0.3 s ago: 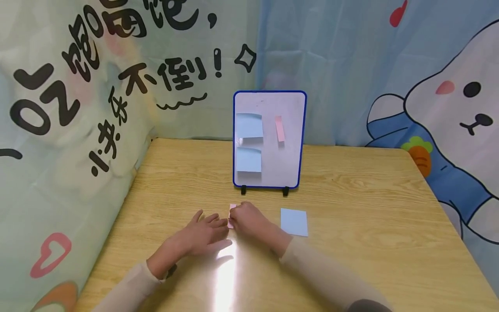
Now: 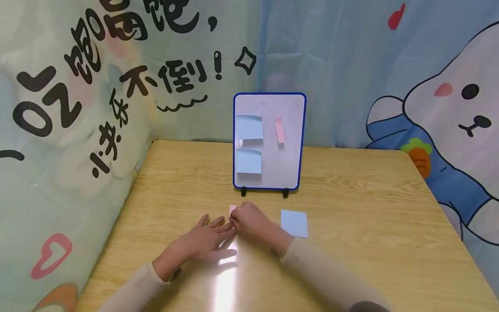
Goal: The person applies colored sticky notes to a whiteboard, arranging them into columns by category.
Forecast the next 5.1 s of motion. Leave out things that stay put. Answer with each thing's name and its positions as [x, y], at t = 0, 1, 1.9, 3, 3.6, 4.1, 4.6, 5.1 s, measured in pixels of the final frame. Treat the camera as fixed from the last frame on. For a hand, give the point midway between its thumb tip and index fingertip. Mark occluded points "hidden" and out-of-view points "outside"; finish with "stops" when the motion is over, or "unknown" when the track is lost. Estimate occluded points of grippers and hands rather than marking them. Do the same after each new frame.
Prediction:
narrow pink sticky note: [232, 213] [232, 207] [240, 194] [273, 183] [281, 157] [279, 155] [278, 159] [279, 159]
right hand: [250, 217] [252, 198] [258, 186] [288, 181] [298, 156] [296, 154] [294, 164] [293, 166]

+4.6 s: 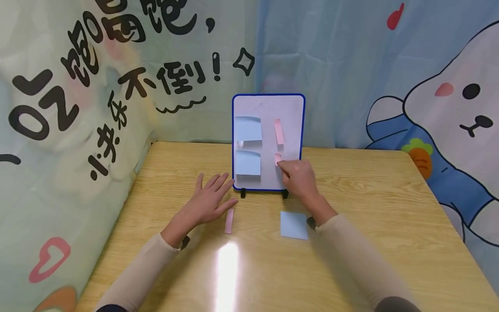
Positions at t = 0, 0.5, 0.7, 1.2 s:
left hand: [253, 188] [283, 175] [290, 171] [295, 168]

